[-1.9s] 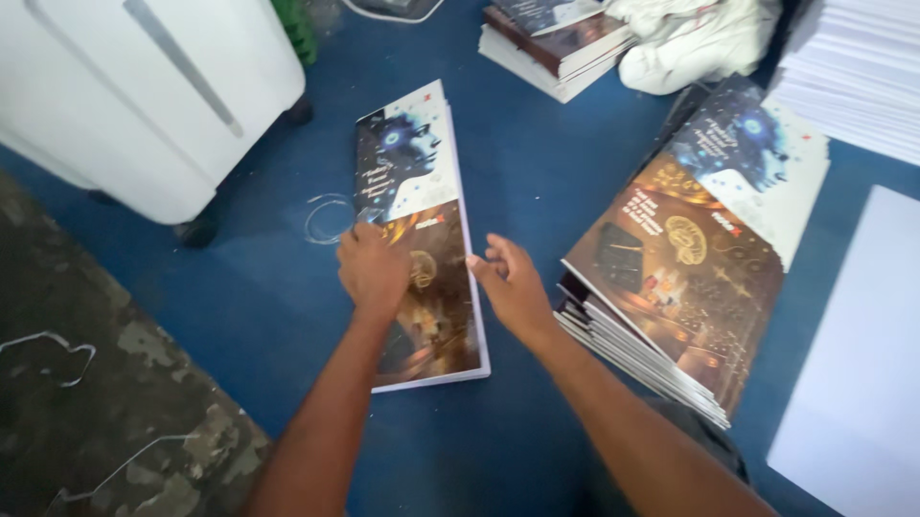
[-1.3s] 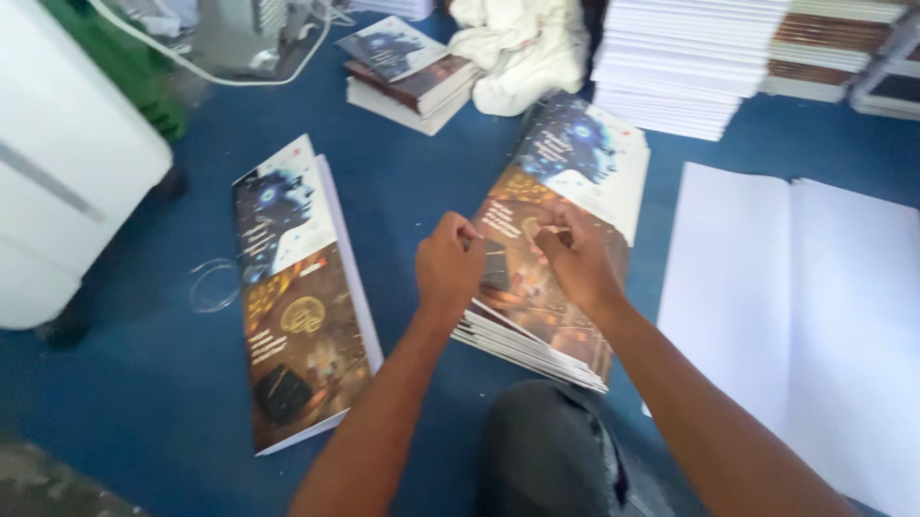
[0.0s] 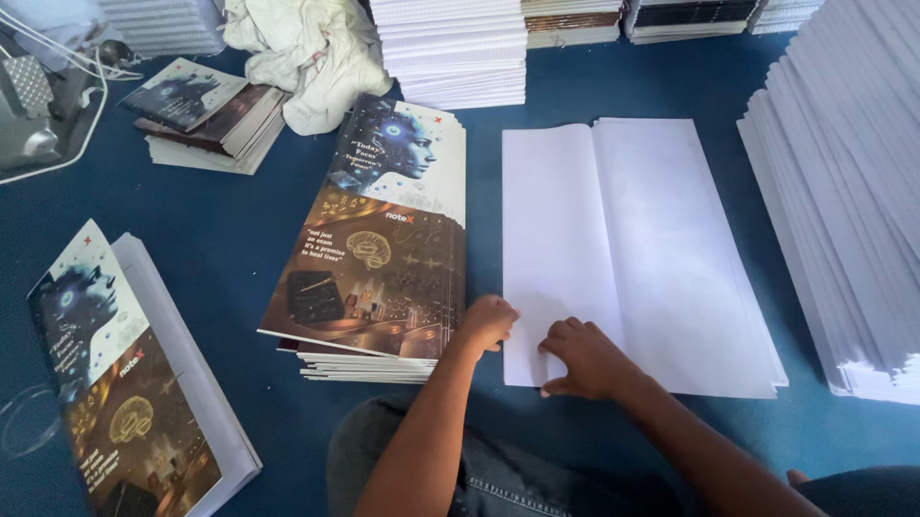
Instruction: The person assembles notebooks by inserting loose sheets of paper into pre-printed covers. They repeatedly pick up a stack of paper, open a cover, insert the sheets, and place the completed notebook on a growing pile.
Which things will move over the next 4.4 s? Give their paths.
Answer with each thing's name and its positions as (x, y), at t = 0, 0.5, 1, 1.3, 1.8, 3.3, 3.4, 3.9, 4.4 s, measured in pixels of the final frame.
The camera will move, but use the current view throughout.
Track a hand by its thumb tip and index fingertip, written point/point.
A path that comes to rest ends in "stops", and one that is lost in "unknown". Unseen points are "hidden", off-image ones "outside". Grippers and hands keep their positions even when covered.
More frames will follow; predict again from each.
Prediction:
left hand: (519, 310)/(514, 313) (516, 306)/(510, 310) (516, 305)/(499, 304) (520, 318)/(505, 298) (528, 309)/(510, 293) (681, 266)/(664, 238) (737, 251)/(718, 225) outside outside
right hand: (549, 394)/(541, 351) (552, 383)/(548, 365) (551, 363)/(564, 360) (562, 352)/(569, 348) (697, 272)/(700, 273) outside outside outside outside

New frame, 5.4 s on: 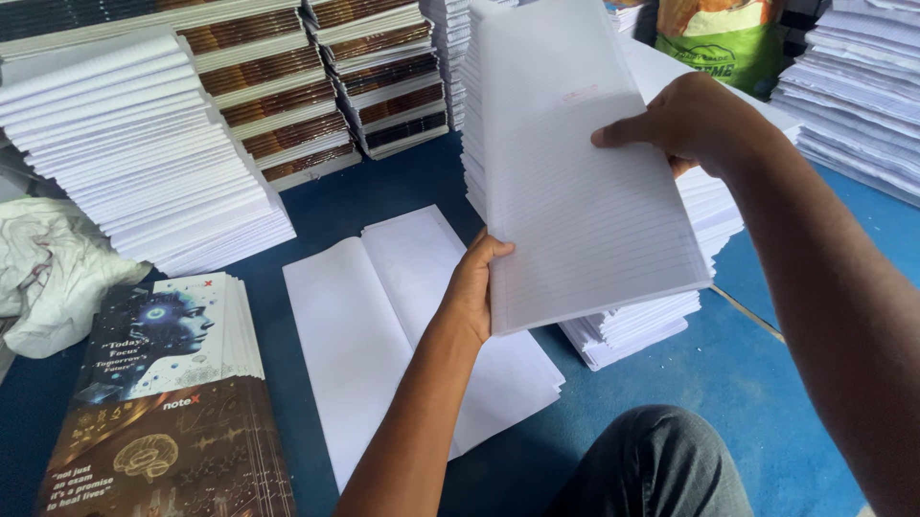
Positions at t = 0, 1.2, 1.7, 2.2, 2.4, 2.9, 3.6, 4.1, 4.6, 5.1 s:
folded bundle of ruled sheets: (578, 172) (454, 292) (449, 313) (445, 315) (445, 317) (442, 316) (440, 317) (458, 314) (453, 332) (427, 322)
white index sheet: (408, 342) (408, 342) (408, 342) (402, 350) (401, 348) (396, 346) (392, 346) (436, 344) (450, 335) (440, 324)
left hand: (511, 243)/(512, 219) (367, 431)/(330, 427) (375, 449)/(319, 438) (344, 455)/(335, 427) (340, 450)/(319, 433) (332, 441)/(327, 450) (342, 425)/(332, 431) (389, 384)/(378, 369) (414, 370)/(391, 355) (367, 339)/(370, 328)
right hand: (607, 147)/(646, 138) (469, 279)/(464, 249) (459, 300)/(460, 271) (459, 303)/(461, 274) (462, 304)/(466, 275) (458, 305)/(459, 274) (457, 304)/(461, 276) (462, 315)/(475, 293) (459, 311)/(465, 312) (449, 305)/(444, 293)

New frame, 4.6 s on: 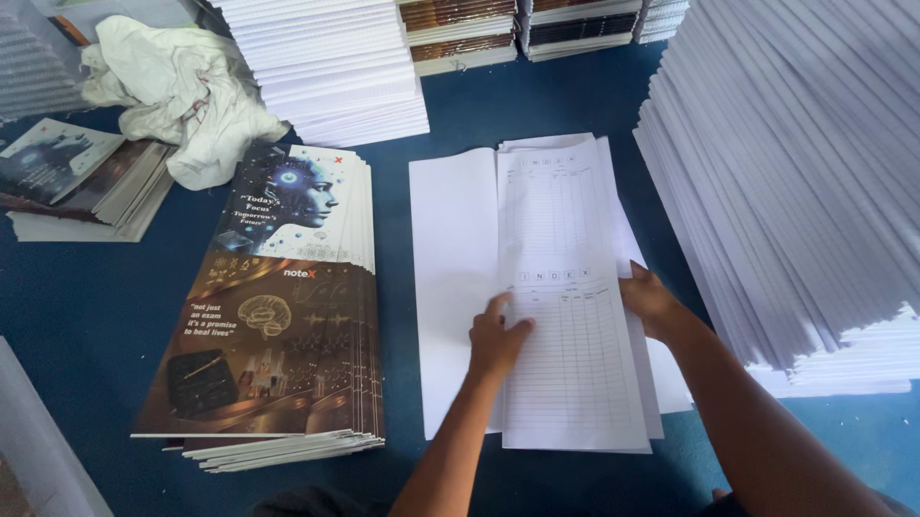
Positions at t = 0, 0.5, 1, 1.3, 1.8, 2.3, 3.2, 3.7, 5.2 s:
folded bundle of ruled sheets: (586, 294) (565, 277) (559, 267) (560, 264) (561, 262) (557, 264) (545, 294) stops
white index sheet: (563, 290) (559, 277) (557, 266) (557, 263) (558, 262) (555, 264) (543, 295) stops
left hand: (529, 322)/(505, 297) (492, 275)/(493, 262) (483, 263)/(486, 246) (483, 262)/(484, 247) (482, 260)/(495, 253) (494, 259)/(504, 265) (503, 287)/(500, 278) (500, 293)/(500, 289) (502, 292)/(500, 287)
right hand: (603, 274)/(604, 275) (601, 266)/(594, 248) (602, 259)/(588, 238) (598, 261)/(587, 236) (596, 261)/(593, 234) (582, 272)/(581, 240) (570, 282)/(567, 277) (573, 266)/(588, 284) (555, 297)/(563, 287)

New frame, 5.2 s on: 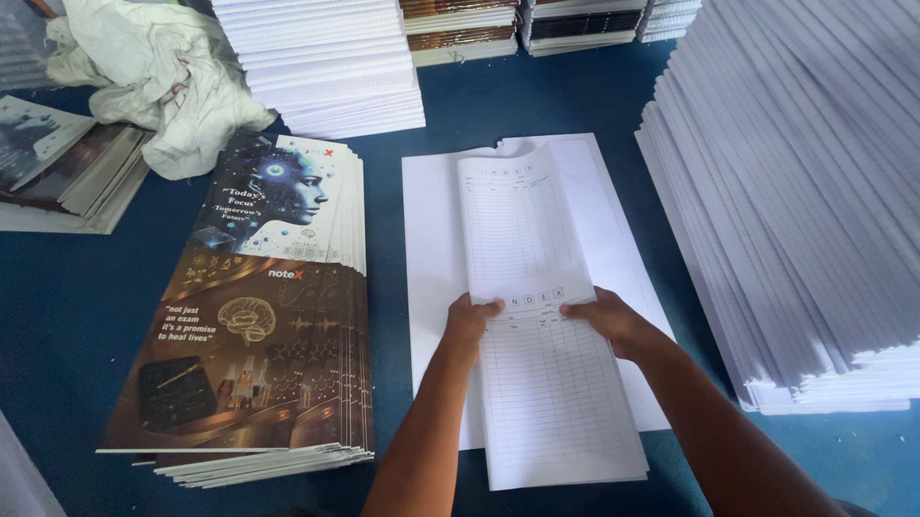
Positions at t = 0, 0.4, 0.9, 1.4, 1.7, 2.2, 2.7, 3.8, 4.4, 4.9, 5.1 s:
folded bundle of ruled sheets: (542, 306) (554, 295) (555, 296) (552, 299) (557, 295) (585, 285) (596, 275) (548, 289) (527, 277) hidden hidden
white index sheet: (539, 306) (551, 295) (552, 296) (550, 299) (554, 295) (582, 285) (593, 275) hidden hidden hidden hidden
printed noteX notebook cover: (250, 293) (250, 293) (250, 292) (291, 289) (312, 285) (430, 291) (456, 287) (542, 290) (523, 278) stops
left hand: (502, 301)/(500, 295) (484, 304)/(488, 312) (352, 318)/(291, 287) (370, 325)/(346, 315) (384, 302)/(374, 309) (482, 311)/(475, 309) (510, 304)/(502, 302) (534, 304)/(518, 277) (460, 293)/(446, 267) stops
right hand: (558, 309)/(566, 297) (571, 296)/(577, 285) (575, 296)/(581, 286) (574, 300)/(578, 289) (576, 297)/(582, 288) (608, 287)/(621, 274) (621, 278)/(631, 264) (585, 285)/(581, 276) (566, 295)/(560, 270) stops

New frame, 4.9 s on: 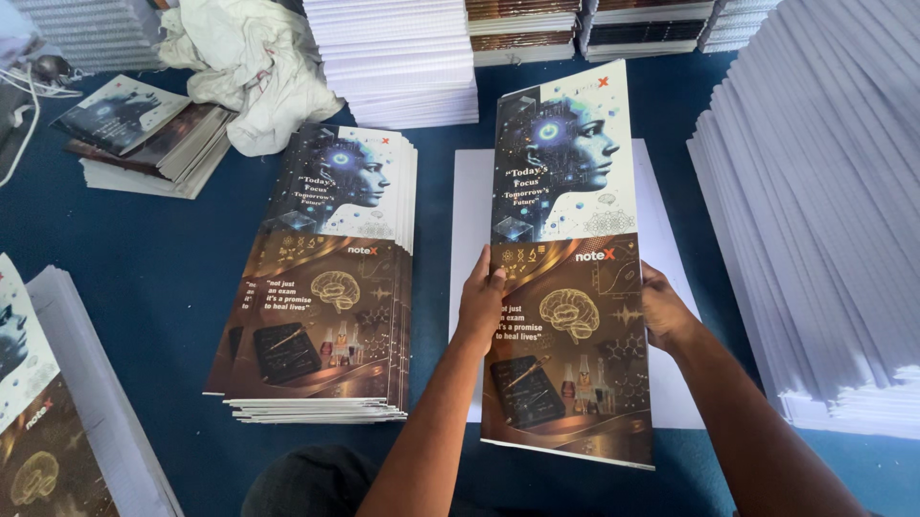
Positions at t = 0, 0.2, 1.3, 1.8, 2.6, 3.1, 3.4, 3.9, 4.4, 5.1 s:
printed noteX notebook cover: (566, 261) (568, 261) (581, 258) (573, 276) (575, 290) (568, 290) (560, 295) (522, 263) (342, 248) (28, 357)
left hand: (500, 271)/(488, 247) (502, 271)/(489, 246) (532, 282)/(504, 241) (529, 293)/(520, 275) (529, 296)/(522, 287) (527, 340)/(516, 316) (519, 343)/(505, 306) (469, 316)/(462, 276) (274, 331)/(265, 279) outside
right hand: (612, 281)/(604, 259) (612, 278)/(603, 261) (614, 279)/(609, 268) (615, 282)/(609, 272) (611, 290)/(611, 279) (605, 287)/(604, 279) (605, 323)/(603, 323) (572, 293)/(570, 285) (400, 273)/(405, 270) (89, 367)/(96, 356)

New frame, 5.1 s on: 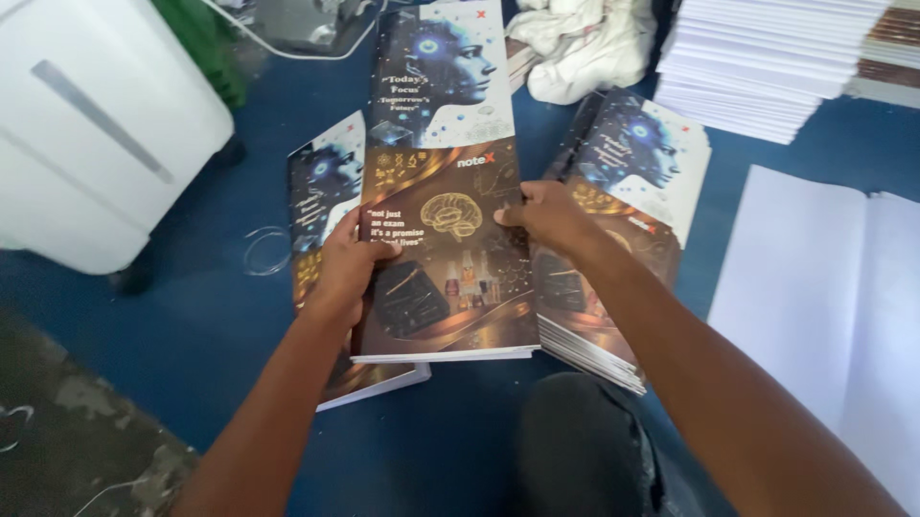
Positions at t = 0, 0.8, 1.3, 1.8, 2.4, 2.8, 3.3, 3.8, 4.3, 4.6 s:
printed noteX notebook cover: (446, 187) (323, 241) (338, 257) (351, 261) (350, 261) (350, 263) (346, 247) stops
left hand: (397, 249)/(386, 207) (285, 305)/(268, 270) (302, 317)/(287, 289) (317, 306)/(292, 291) (317, 314)/(311, 311) (314, 316)/(293, 307) (413, 224)/(407, 195) (632, 240)/(640, 212) (753, 307)/(756, 288) (750, 347)/(743, 337)
right hand: (498, 213)/(496, 207) (361, 278)/(366, 243) (375, 299)/(378, 263) (394, 301)/(410, 262) (394, 311)/(413, 268) (389, 299)/(414, 262) (508, 221)/(517, 192) (689, 249)/(692, 221) (762, 371)/(775, 342) (746, 437)/(759, 391)

